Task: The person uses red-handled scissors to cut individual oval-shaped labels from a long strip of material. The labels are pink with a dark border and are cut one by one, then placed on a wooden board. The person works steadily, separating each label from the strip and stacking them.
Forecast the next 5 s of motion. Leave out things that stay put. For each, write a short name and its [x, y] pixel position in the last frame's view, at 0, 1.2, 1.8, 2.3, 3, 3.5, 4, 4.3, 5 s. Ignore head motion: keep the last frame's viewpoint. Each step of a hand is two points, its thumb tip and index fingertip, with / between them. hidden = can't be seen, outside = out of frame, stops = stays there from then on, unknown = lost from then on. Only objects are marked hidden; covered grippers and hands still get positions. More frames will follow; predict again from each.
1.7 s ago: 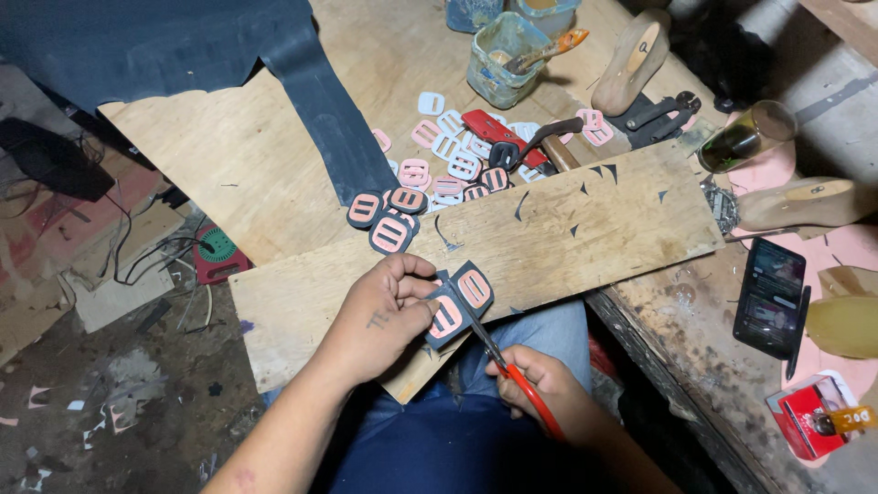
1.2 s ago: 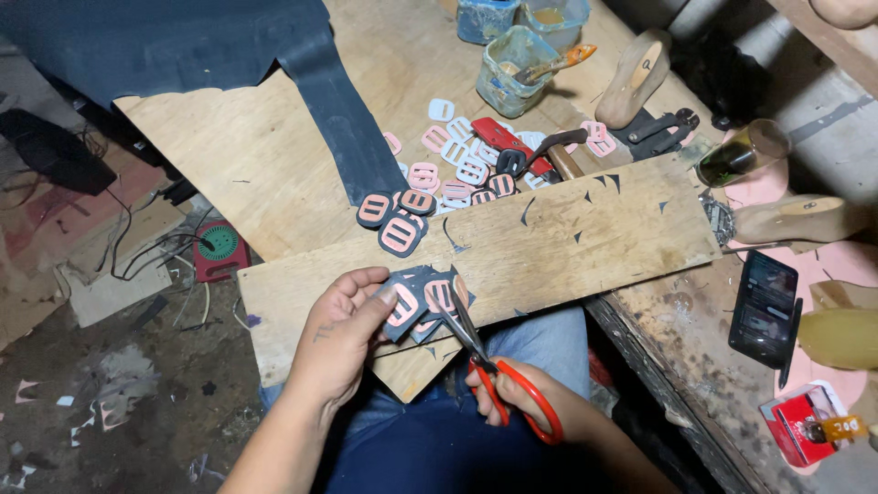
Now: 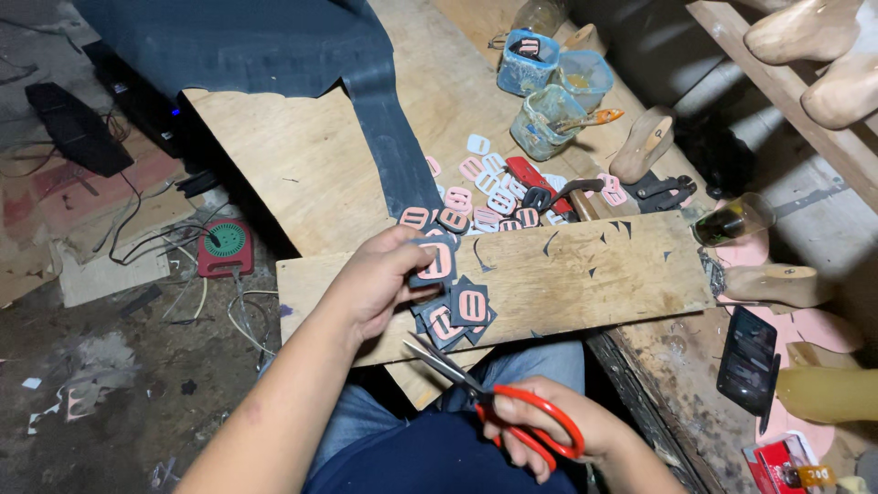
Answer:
red-handled scissors: [483, 395] [491, 392] [501, 405] [503, 410] [507, 407] [496, 401] [507, 409] [516, 415] [518, 409]
pink label with dark border: [434, 261] [433, 345] [440, 356] [447, 368] [439, 331] [450, 348] [453, 359] [448, 367] [467, 368]
left hand: [426, 252]/[430, 247] [439, 342]/[421, 303] [451, 363]/[451, 349] [459, 371]/[463, 363] [439, 335]/[443, 316] [452, 353]/[456, 329] [452, 363]/[461, 342] [451, 370]/[464, 356] [468, 373]/[476, 362]
right hand: [503, 400]/[500, 435] [492, 412]/[469, 399] [498, 432]/[479, 408] [502, 437]/[483, 419] [505, 432]/[486, 410] [498, 429]/[472, 400] [512, 428]/[487, 414] [518, 441]/[503, 432] [523, 433]/[494, 412]

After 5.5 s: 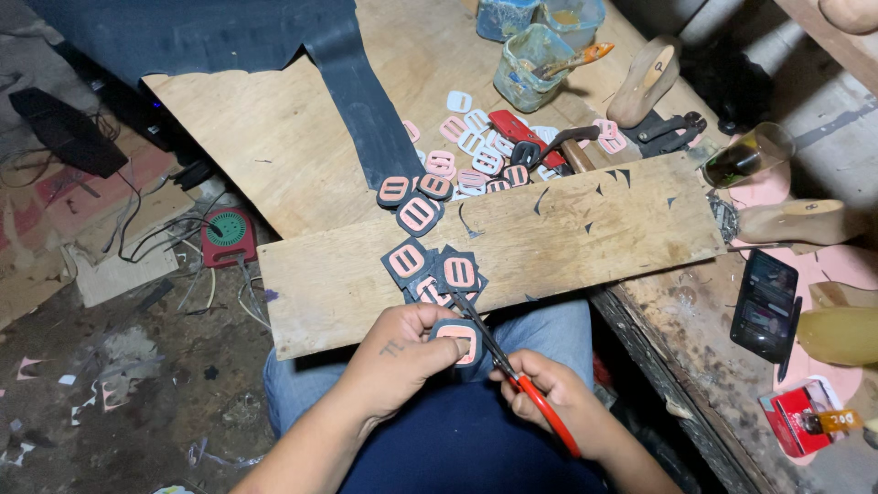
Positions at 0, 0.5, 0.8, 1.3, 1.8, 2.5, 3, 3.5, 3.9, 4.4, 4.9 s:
red-handled scissors: [514, 377] [547, 354] [549, 345] [513, 360] [518, 357] [511, 350] [503, 352] [501, 343] [512, 358] [522, 367] [511, 361]
pink label with dark border: [457, 343] [461, 327] [439, 209] [430, 189] stops
pink label with dark border: [406, 261] [406, 261] [406, 261] [406, 261] [406, 261] [399, 270] [414, 276] [466, 298] [459, 303] [458, 304] [467, 311]
left hand: [461, 346]/[472, 341] [465, 330]/[468, 311] [432, 211]/[411, 189] [490, 307]/[493, 289] [340, 262]/[329, 238] [404, 291]/[394, 241] [419, 278]/[425, 262] [469, 296]/[465, 281] [465, 304]/[453, 273] [462, 307]/[453, 277] [473, 312]/[481, 307]
right hand: [508, 400]/[495, 383] [546, 375]/[534, 376] [559, 363]/[534, 369] [558, 383]/[493, 388] [548, 375]/[501, 382] [522, 368]/[497, 369] [502, 377]/[486, 361] [500, 362]/[480, 344] [509, 374]/[497, 366] [519, 387]/[511, 384] [506, 376]/[492, 366]

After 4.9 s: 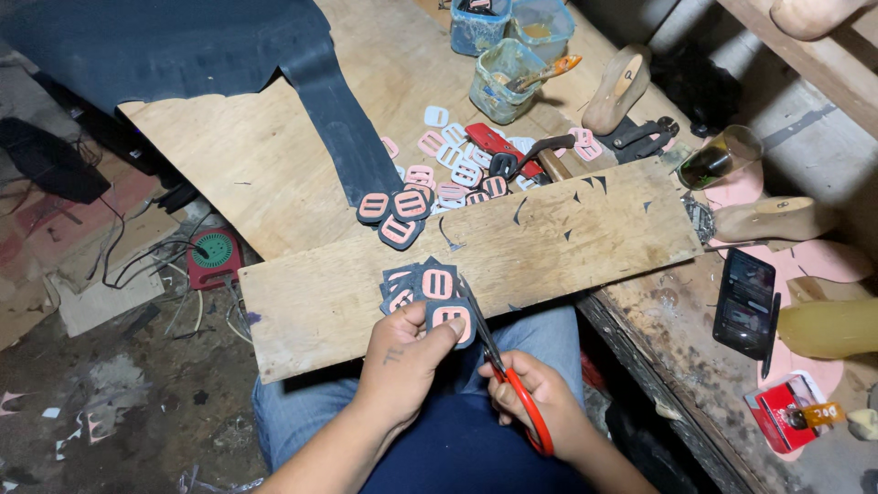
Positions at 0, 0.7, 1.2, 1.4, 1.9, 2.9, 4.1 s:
red-handled scissors: [501, 370] [518, 383] [499, 382] [499, 374] [512, 383] [498, 380] [513, 384]
pink label with dark border: [451, 324] [442, 336] [432, 315] [449, 332] [445, 341] stops
left hand: [459, 324]/[467, 319] [451, 341]/[454, 344] [439, 317]/[444, 304] [457, 332]/[464, 323] [451, 341]/[458, 341] [448, 339]/[450, 319] [449, 343]/[440, 310]
right hand: [496, 386]/[483, 376] [518, 407]/[512, 400] [499, 408]/[482, 391] [497, 392]/[480, 380] [512, 403]/[501, 396] [494, 400]/[480, 387] [514, 405]/[507, 402]

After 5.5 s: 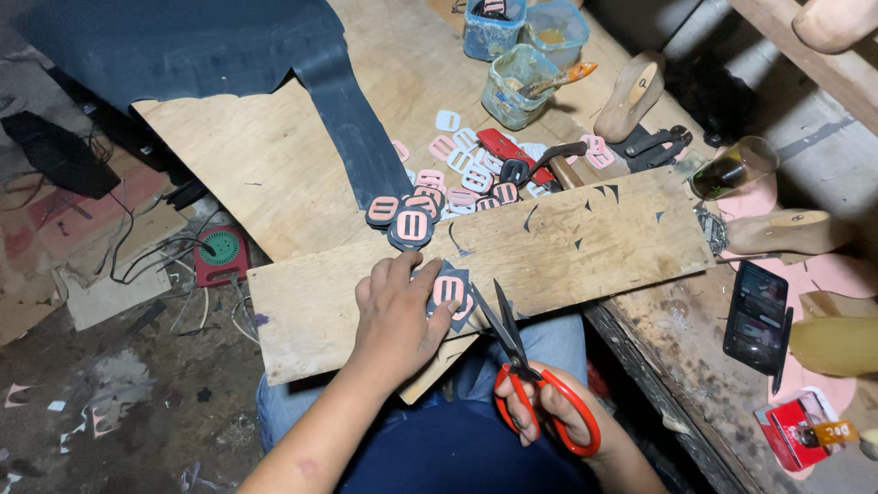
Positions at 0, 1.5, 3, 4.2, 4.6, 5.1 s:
red-handled scissors: [521, 368] [513, 375] [522, 388] [520, 387] [509, 382] [502, 378]
pink label with dark border: [449, 291] [436, 268] stops
pink label with dark border: hidden [452, 326] [450, 333] [447, 344] [438, 319] [448, 331]
left hand: [452, 308]/[437, 264] [464, 330]/[463, 317] [459, 341]/[466, 330] [450, 345]/[451, 353] [450, 318]/[458, 306] [461, 335]/[466, 326]
right hand: [553, 387]/[502, 393] [507, 395]/[496, 383] [519, 414]/[512, 405] [520, 409]/[512, 405] [508, 403]/[497, 396] [500, 397]/[486, 386]

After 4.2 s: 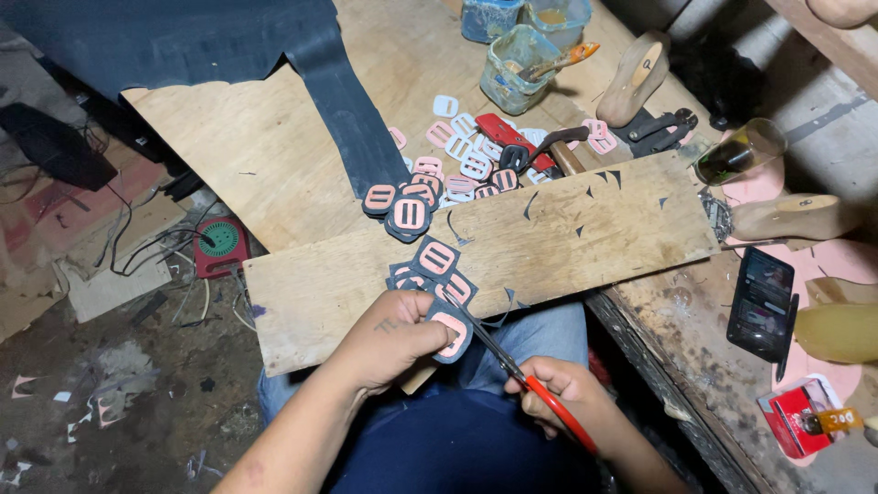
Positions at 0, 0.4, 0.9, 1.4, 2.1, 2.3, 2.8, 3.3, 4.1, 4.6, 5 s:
red-handled scissors: [521, 376] [510, 371] [503, 367] [517, 377] [519, 373] [523, 363] [522, 361] [517, 355] [524, 333] [510, 356] [543, 354]
pink label with dark border: [447, 333] [438, 309] [447, 320] [441, 321] [414, 208] stops
pink label with dark border: hidden hidden hidden hidden [414, 310] [414, 310] [412, 309] [406, 317] [453, 355] [466, 365] [437, 338]
left hand: [450, 335]/[451, 343] [449, 308]/[458, 296] [461, 325]/[467, 316] [452, 331]/[455, 331] [401, 209]/[362, 176] [466, 291]/[467, 279] [421, 312]/[400, 274] [418, 321]/[398, 290] [454, 358]/[456, 323] [478, 374]/[478, 333] [442, 343]/[441, 318]
right hand: [521, 398]/[513, 394] [509, 392]/[498, 385] [501, 386]/[487, 375] [519, 400]/[508, 398] [520, 391]/[509, 394] [544, 388]/[504, 387] [553, 384]/[505, 391] [530, 374]/[500, 378] [499, 384]/[498, 344] [487, 371]/[507, 340] [508, 362]/[528, 335]

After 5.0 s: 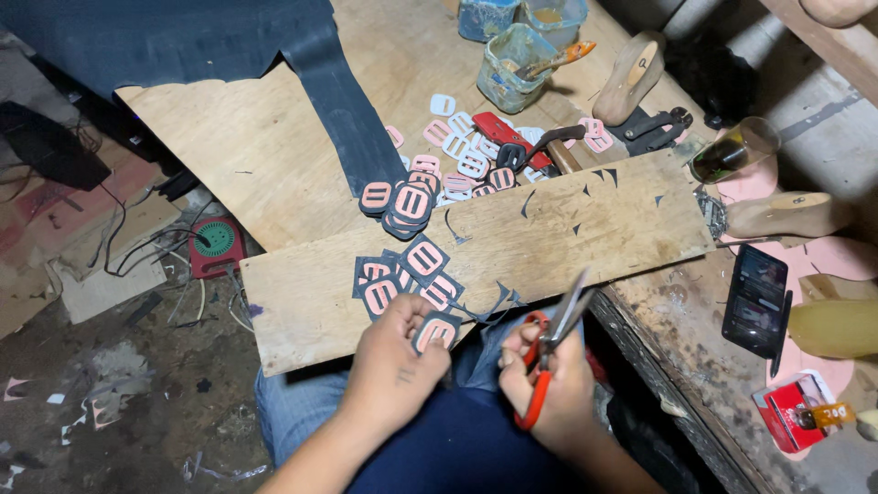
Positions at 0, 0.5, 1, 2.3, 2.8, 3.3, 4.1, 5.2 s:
red-handled scissors: [540, 351] [494, 358] [500, 366] [502, 366] [522, 372] [501, 369] stops
pink label with dark border: [435, 336] [445, 323] [447, 329] [450, 329] [441, 327] [450, 334] [449, 325] [453, 339]
left hand: [440, 341]/[439, 317] [451, 329]/[461, 324] [450, 335]/[460, 335] [459, 326]/[467, 325] [446, 332]/[447, 320] [462, 339]/[468, 329] [457, 331]/[464, 323] [455, 348]/[470, 328]
right hand: [505, 360]/[526, 333] [490, 389]/[475, 360] [500, 391]/[482, 372] [506, 388]/[483, 374] [522, 401]/[514, 387] [496, 398]/[483, 374] stops

